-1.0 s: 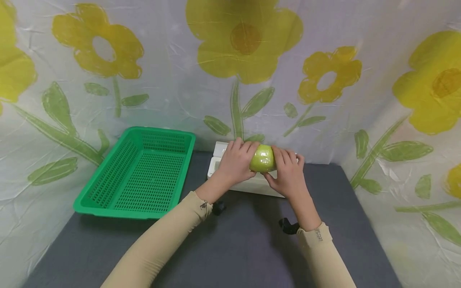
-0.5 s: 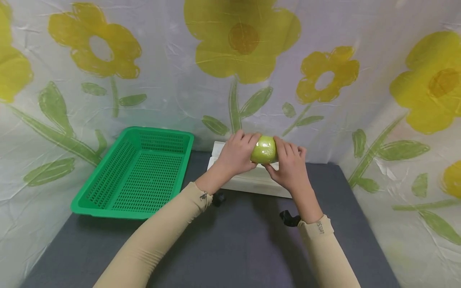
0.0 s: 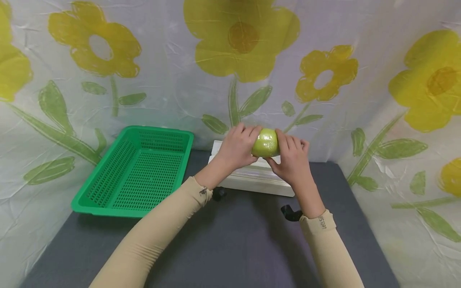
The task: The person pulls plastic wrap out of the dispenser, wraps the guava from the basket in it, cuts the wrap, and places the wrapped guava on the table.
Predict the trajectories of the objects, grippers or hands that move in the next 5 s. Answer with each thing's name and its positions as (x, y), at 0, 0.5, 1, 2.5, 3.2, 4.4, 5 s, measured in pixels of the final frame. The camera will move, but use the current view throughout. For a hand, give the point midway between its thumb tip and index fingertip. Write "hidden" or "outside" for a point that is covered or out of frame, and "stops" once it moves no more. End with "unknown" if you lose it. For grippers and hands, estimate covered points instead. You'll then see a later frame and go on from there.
green guava: (265, 142) (267, 139) (268, 133) (271, 127) (272, 124) (276, 133) (272, 180)
clear plastic wrap sheet: (261, 161) (262, 159) (263, 155) (264, 151) (265, 150) (268, 158) (270, 172)
left hand: (255, 141) (257, 137) (258, 132) (260, 124) (261, 121) (264, 130) (259, 174)
right hand: (266, 145) (268, 141) (270, 136) (273, 128) (274, 126) (278, 134) (275, 180)

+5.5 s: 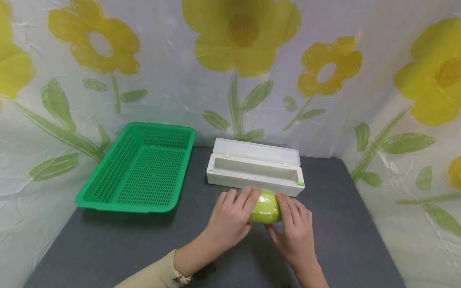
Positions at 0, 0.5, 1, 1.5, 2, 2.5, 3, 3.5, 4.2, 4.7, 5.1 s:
green guava: (264, 207) (256, 218) (251, 215) (251, 210) (252, 204) (249, 198) (250, 195) (251, 195) stops
clear plastic wrap sheet: (261, 194) (250, 196) (251, 200) (252, 200) (252, 198) (249, 196) (251, 193) (252, 194) (253, 195) (258, 195) (263, 196)
left hand: (251, 201) (243, 215) (242, 214) (245, 210) (245, 203) (244, 197) (246, 195) (245, 195) (237, 193) (238, 194) (249, 189)
right hand: (268, 207) (258, 218) (253, 216) (252, 211) (252, 205) (252, 200) (255, 197) (256, 197) (260, 198) (275, 195) (296, 184)

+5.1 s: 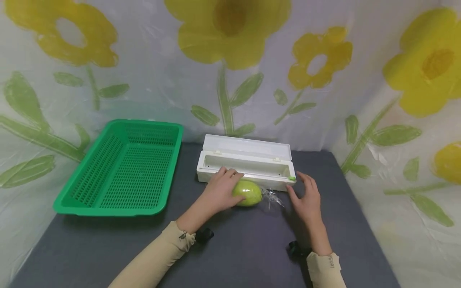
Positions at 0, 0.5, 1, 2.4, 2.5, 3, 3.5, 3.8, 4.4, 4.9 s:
clear plastic wrap sheet: (255, 193) (223, 193) stops
left hand: (241, 186) (258, 180) (270, 182) (285, 179) (285, 180) (285, 179) (287, 179) (286, 180) (286, 180) (281, 178)

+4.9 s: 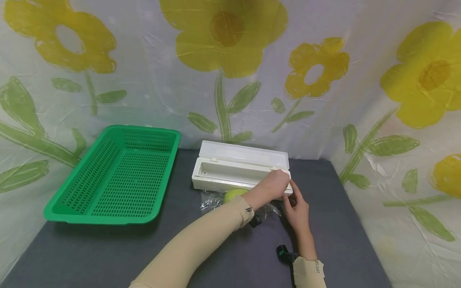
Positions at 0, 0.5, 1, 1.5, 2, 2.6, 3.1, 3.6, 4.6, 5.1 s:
left hand: (279, 187) (275, 188) (268, 185) (259, 184) (251, 183) (246, 183) (237, 181) (235, 180) (214, 176) (212, 177)

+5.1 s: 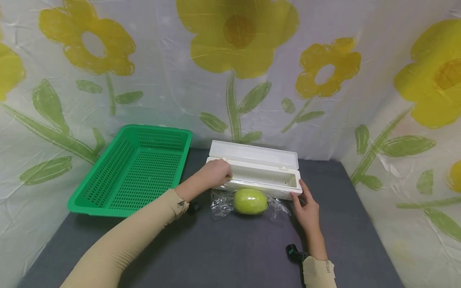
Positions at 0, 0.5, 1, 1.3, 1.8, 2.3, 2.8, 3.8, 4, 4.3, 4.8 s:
left hand: (222, 175) (218, 176) (207, 175) (205, 175) (202, 177) (204, 176) (218, 179) (223, 181) (222, 181) stops

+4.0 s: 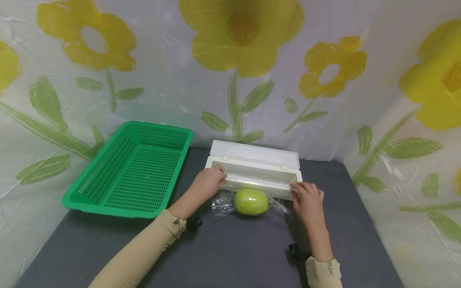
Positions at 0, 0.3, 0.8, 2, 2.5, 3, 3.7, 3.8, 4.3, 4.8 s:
green guava: (251, 202) (251, 202) (251, 202) (251, 202) (252, 210) (252, 214) (251, 223) (251, 225) (250, 228) (250, 230)
clear plastic wrap sheet: (251, 198) (251, 198) (251, 199) (251, 204) (252, 208) (252, 212) (254, 221) (254, 223) (252, 227) (252, 229)
left hand: (222, 181) (222, 180) (218, 181) (216, 187) (216, 194) (215, 197) (216, 223) (216, 227) (219, 228) (222, 235)
right hand: (287, 188) (288, 190) (290, 189) (294, 195) (296, 200) (297, 205) (296, 227) (293, 231) (281, 236) (277, 237)

